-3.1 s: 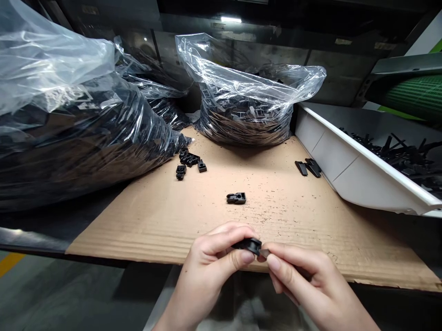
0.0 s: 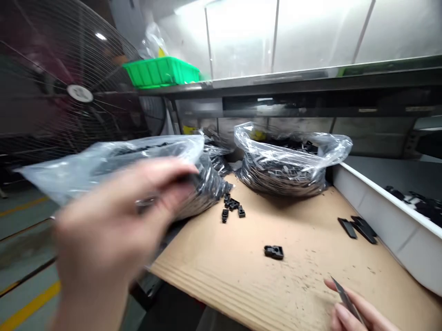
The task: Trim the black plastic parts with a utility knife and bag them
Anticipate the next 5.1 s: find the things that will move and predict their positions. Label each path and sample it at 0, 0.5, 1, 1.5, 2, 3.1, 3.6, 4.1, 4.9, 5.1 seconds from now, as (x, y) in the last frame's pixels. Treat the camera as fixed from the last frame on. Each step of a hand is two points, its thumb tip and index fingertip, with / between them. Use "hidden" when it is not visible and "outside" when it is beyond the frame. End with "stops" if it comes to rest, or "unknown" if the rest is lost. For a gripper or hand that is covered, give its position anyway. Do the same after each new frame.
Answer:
utility knife: hidden hidden hidden (339, 296) (324, 315) (328, 312) (321, 311) outside outside (339, 330)
black plastic buckle body: (274, 252) (277, 248) (301, 299) (308, 318) (307, 312) (302, 306) (305, 307) (310, 326) (310, 316) (310, 321)
left hand: (219, 227)/(226, 202) (280, 248)/(278, 240) (305, 305)/(315, 297) (309, 319)/(320, 312) (302, 316)/(323, 306) (310, 313)/(319, 305) (310, 311)/(326, 310) (315, 327)/(334, 329) (308, 321)/(323, 311) (305, 323)/(327, 317)

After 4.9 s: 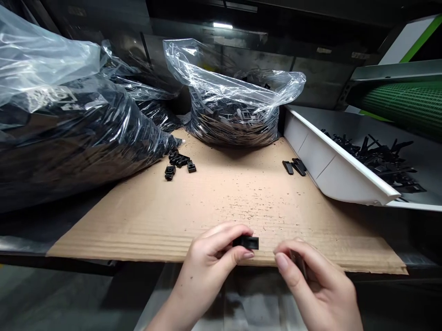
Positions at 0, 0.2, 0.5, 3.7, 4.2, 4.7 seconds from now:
utility knife: (294, 258) (267, 247) (262, 248) (288, 227) (283, 236) (276, 246)
black plastic buckle body: (170, 172) (170, 172) (170, 172) (170, 172) (168, 168) (212, 233)
right hand: (277, 258)/(270, 260) (273, 251)/(258, 248) (269, 252)/(259, 264) (283, 231)/(269, 227) unknown

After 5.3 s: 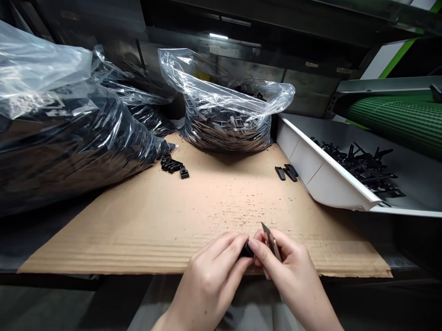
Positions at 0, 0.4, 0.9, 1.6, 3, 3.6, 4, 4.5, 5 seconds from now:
utility knife: (271, 242) (260, 244) (251, 255) (269, 252) (265, 250) (251, 245) (250, 257) (258, 279) (258, 252)
black plastic buckle body: (247, 249) (235, 238) (238, 246) (239, 248) (235, 240) (231, 244) (231, 250) (233, 252) (238, 246)
left hand: (244, 257)/(254, 242) (236, 248)/(246, 237) (234, 254)/(250, 246) (236, 254)/(250, 239) (237, 248)/(241, 246) (237, 248)/(247, 248) (237, 251)/(248, 253) (236, 252)/(247, 246) (235, 243)/(245, 267)
right hand: (251, 242)/(253, 254) (261, 252)/(247, 235) (259, 262)/(245, 262) (275, 252)/(265, 263) (275, 264)/(257, 246) (263, 259)/(250, 250) (250, 263)/(258, 296) (253, 280)/(250, 305) (268, 263)/(254, 257)

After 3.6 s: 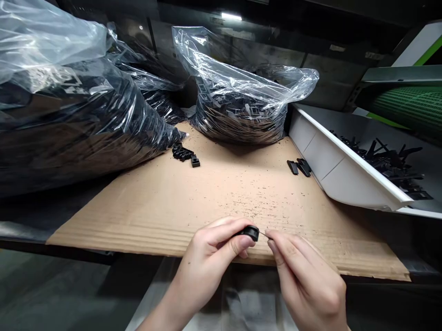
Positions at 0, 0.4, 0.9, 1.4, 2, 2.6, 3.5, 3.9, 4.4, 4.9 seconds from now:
utility knife: (265, 235) (264, 246) (274, 269) (272, 243) (269, 241) (260, 280) (289, 256) (271, 248) (270, 242) (259, 231)
black plastic buckle body: (249, 233) (250, 238) (251, 240) (255, 234) (255, 235) (255, 236) (258, 236) (258, 234) (253, 225) (252, 223)
left hand: (251, 237)/(262, 238) (251, 240)/(263, 242) (249, 241)/(262, 236) (249, 232)/(258, 256) (250, 230)/(255, 257) (252, 231)/(255, 259) (251, 238)/(262, 243) (250, 235)/(261, 239) (251, 235)/(263, 223) (248, 235)/(261, 241)
right hand: (276, 249)/(265, 239) (265, 252)/(271, 284) (269, 269)/(264, 292) (282, 254)/(268, 247) (277, 252)/(265, 244) (267, 280)/(284, 314) (273, 249)/(270, 258) (271, 254)/(263, 250) (270, 253)/(259, 230) (262, 239)/(250, 244)

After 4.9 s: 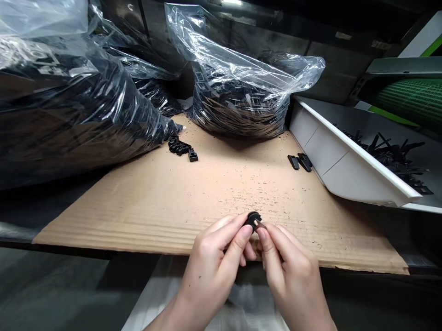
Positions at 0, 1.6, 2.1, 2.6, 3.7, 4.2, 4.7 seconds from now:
utility knife: (260, 227) hidden outside (250, 180) hidden hidden (319, 238)
black plastic sprue: hidden outside outside (243, 200) hidden hidden hidden
black plastic buckle body: hidden hidden hidden (235, 218) hidden hidden (251, 215)
right hand: (263, 236)/(251, 241) outside/(414, 82) outside (260, 181)/(242, 158) unknown

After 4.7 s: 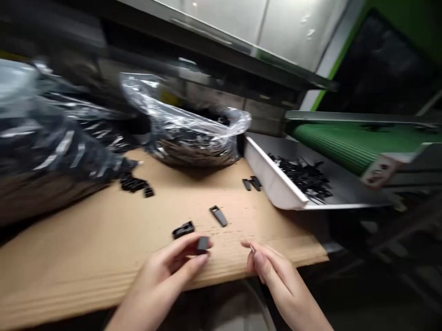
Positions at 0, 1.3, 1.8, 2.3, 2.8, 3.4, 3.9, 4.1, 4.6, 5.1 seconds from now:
utility knife: (253, 250) (233, 252) (215, 259) (230, 243) (216, 251) (214, 250) (212, 260) (211, 265) (221, 258) (216, 266)
black plastic buckle body: (201, 245) (203, 259) (204, 262) (205, 262) (200, 250) (198, 253) (198, 260) (198, 261) (201, 265) (204, 270)
left hand: (199, 257)/(204, 245) (198, 265)/(212, 251) (196, 265)/(211, 251) (203, 269)/(215, 250) (201, 257)/(208, 247) (199, 259)/(208, 255) (197, 266)/(208, 260) (197, 267)/(208, 260) (193, 267)/(208, 255) (193, 270)/(213, 258)
right hand: (257, 259)/(239, 260) (239, 256)/(226, 253) (214, 268)/(225, 292) (223, 246)/(220, 257) (225, 262)/(216, 253) (221, 262)/(210, 254) (212, 262)/(224, 291) (210, 268)/(219, 297) (220, 262)/(223, 286) (219, 268)/(234, 296)

